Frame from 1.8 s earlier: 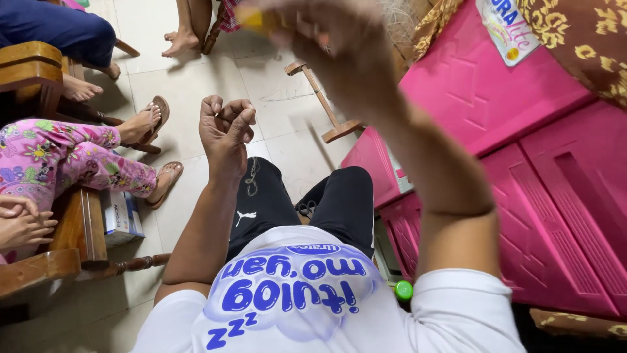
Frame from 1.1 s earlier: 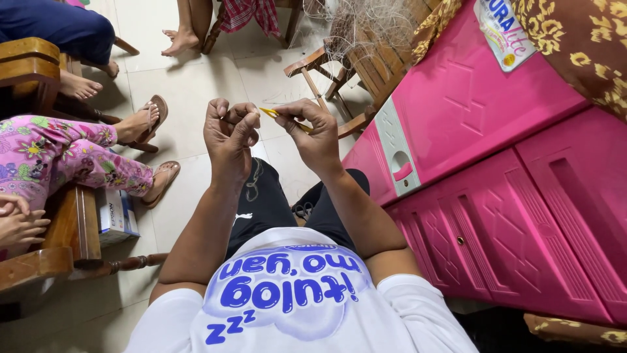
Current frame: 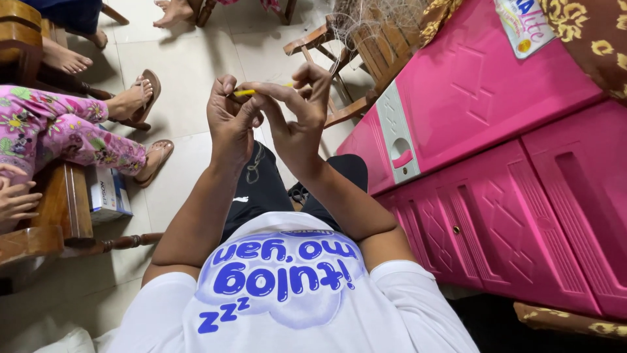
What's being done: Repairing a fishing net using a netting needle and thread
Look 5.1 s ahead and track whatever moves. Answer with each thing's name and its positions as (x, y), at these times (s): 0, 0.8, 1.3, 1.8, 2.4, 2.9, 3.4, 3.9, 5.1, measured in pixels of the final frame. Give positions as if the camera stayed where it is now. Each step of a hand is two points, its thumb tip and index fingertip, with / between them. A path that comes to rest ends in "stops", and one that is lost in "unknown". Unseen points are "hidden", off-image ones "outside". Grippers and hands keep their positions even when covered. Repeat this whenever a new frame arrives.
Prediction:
yellow netting needle: (257, 91) (289, 202) (313, 210) (319, 207) (300, 201) (278, 202) (297, 156) (279, 138) (281, 133)
left hand: (258, 97)/(232, 93) (257, 91)/(227, 89) (268, 109)/(238, 105) (277, 115)/(242, 104) (286, 127)/(250, 110) (287, 131)/(253, 119) (258, 135)/(244, 111) (274, 137)/(255, 124) (252, 106)/(250, 128)
right hand: (258, 96)/(258, 88) (273, 195)/(261, 177) (284, 215)/(267, 206) (290, 211)/(276, 205) (269, 205)/(251, 195) (244, 210)/(221, 194) (301, 138)/(271, 141) (285, 136)/(285, 131) (286, 135)/(294, 138)

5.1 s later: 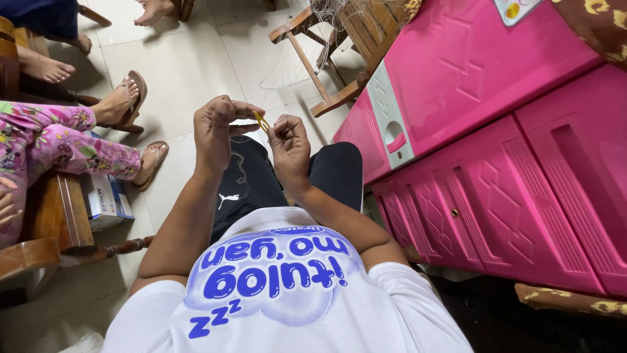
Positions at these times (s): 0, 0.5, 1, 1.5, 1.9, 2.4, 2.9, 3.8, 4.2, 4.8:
yellow netting needle: (265, 126) (259, 121) (247, 119) (253, 123) (256, 126) (254, 127) (243, 119) (304, 128) (340, 148) (337, 133)
clear nylon thread: (241, 169) (239, 169) (231, 170) (231, 174) (231, 174) (225, 175) (226, 177) (219, 176) (211, 180) (215, 183)
left hand: (226, 100)/(229, 123) (192, 87)/(220, 121) (177, 94)/(217, 123) (180, 97)/(219, 118) (207, 92)/(220, 114) (173, 86)/(212, 108) (172, 84)/(216, 109) (216, 96)/(205, 108) (208, 96)/(196, 106) (247, 105)/(209, 114)
right hand: (270, 127)/(278, 129) (263, 123)/(266, 125) (248, 123)/(253, 117) (251, 128)/(260, 120) (256, 133)/(267, 127) (255, 130)/(263, 127) (245, 124)/(250, 120) (293, 130)/(292, 107) (305, 148)/(299, 144) (279, 117)/(277, 110)

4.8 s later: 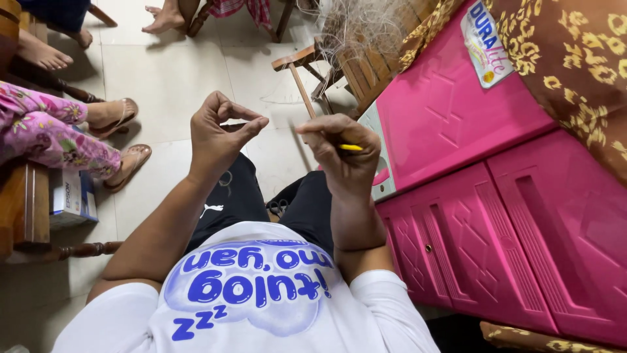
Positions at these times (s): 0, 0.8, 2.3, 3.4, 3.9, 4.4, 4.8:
yellow netting needle: (351, 148) (285, 125) (290, 205) (354, 231) (325, 271) (291, 130) (272, 118)
clear nylon thread: (226, 180) (238, 184) (230, 177) (198, 182) (214, 185) (207, 177) (216, 175)
left hand: (263, 117)/(226, 118) (257, 109)/(230, 124) (239, 105)/(214, 116) (181, 99)/(184, 97) (173, 124)/(180, 115) (179, 106)/(186, 105) (210, 114)/(197, 105)
right hand: (303, 127)/(301, 122) (278, 118)/(296, 100) (267, 202)/(260, 195) (350, 240)/(332, 243) (382, 315)/(378, 313) (285, 114)/(295, 110) (263, 96)/(267, 67)

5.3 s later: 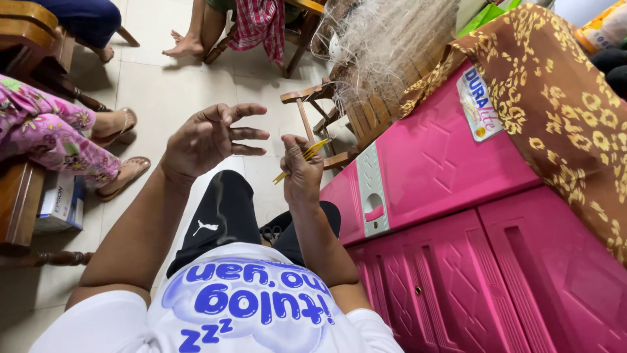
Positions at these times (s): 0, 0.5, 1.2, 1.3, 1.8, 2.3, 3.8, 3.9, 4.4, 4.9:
yellow netting needle: (301, 161) (303, 169) (296, 175) (295, 175) (292, 176) (292, 176) (304, 167) (296, 167) (300, 181) (302, 181)
clear nylon thread: (219, 198) (230, 195) (211, 200) (211, 200) (216, 206) (217, 199) (214, 200) (210, 205) (204, 201) (211, 203)
left hand: (211, 128)/(223, 128) (248, 149)/(230, 141) (230, 136)/(228, 124) (228, 136)/(231, 122) (211, 133)/(257, 104) (215, 128)/(262, 102) (200, 124)/(245, 105) (198, 124)/(243, 105) (185, 114)/(234, 100) (186, 120)/(256, 102)
right hand: (285, 137)/(285, 136) (295, 145)/(292, 146) (288, 152)/(284, 151) (287, 151)/(283, 151) (283, 150)/(279, 151) (285, 151)/(281, 153) (295, 143)/(285, 132) (289, 145)/(281, 130) (286, 158)/(290, 136) (283, 162)/(291, 136)

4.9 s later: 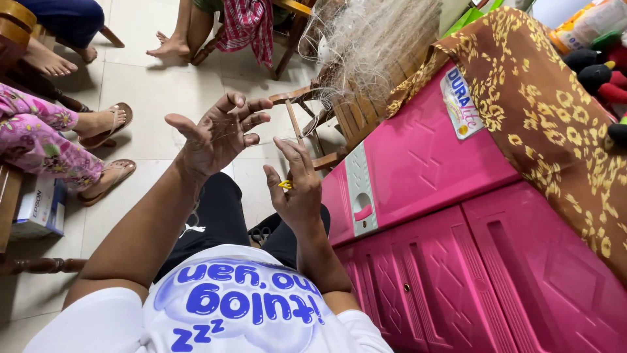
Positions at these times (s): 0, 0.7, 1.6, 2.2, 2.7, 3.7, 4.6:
yellow netting needle: (287, 185) (290, 184) (291, 181) (287, 171) (282, 160) (287, 108) (277, 100)
clear nylon thread: (194, 209) (193, 210) (194, 210) (199, 194) (196, 177) (199, 144) (217, 152)
left hand: (167, 125)/(239, 106) (168, 134)/(247, 110) (174, 136)/(247, 119) (185, 125)/(249, 123) (179, 122)/(242, 122) (180, 106)/(240, 102) (201, 112)/(258, 103)
right hand: (267, 166)/(274, 141) (270, 167)/(276, 145) (268, 163)/(272, 142) (268, 152)/(271, 134) (267, 140)/(265, 124) (290, 113)/(293, 85) (285, 110)/(281, 94)

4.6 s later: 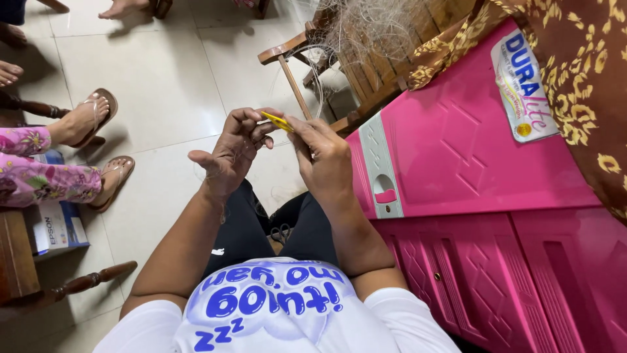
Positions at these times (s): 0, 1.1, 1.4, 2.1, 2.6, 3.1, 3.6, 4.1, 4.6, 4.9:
yellow netting needle: (281, 124) (279, 105) (243, 142) (127, 265) (273, 184) (257, 176) (247, 137) (312, 132) (225, 144) (258, 147)
clear nylon thread: (221, 209) (234, 242) (233, 245) (230, 254) (219, 223) (211, 230) (207, 237) (198, 240) (209, 241) (211, 246)
left hand: (188, 163)/(256, 119) (178, 172)/(237, 117) (179, 167)/(220, 112) (222, 143)/(225, 133) (192, 193)/(225, 138) (183, 196)/(221, 137) (214, 195)/(242, 135) (188, 191)/(219, 148) (154, 185)/(218, 124) (150, 180)/(220, 134)
right hand: (293, 133)/(285, 116) (262, 124)/(268, 109) (230, 179)/(235, 145) (262, 233)/(249, 205) (269, 180)/(266, 159) (254, 171)/(254, 153) (248, 148)/(254, 134) (309, 145)/(309, 124) (210, 158)/(223, 167) (233, 160)/(222, 164)

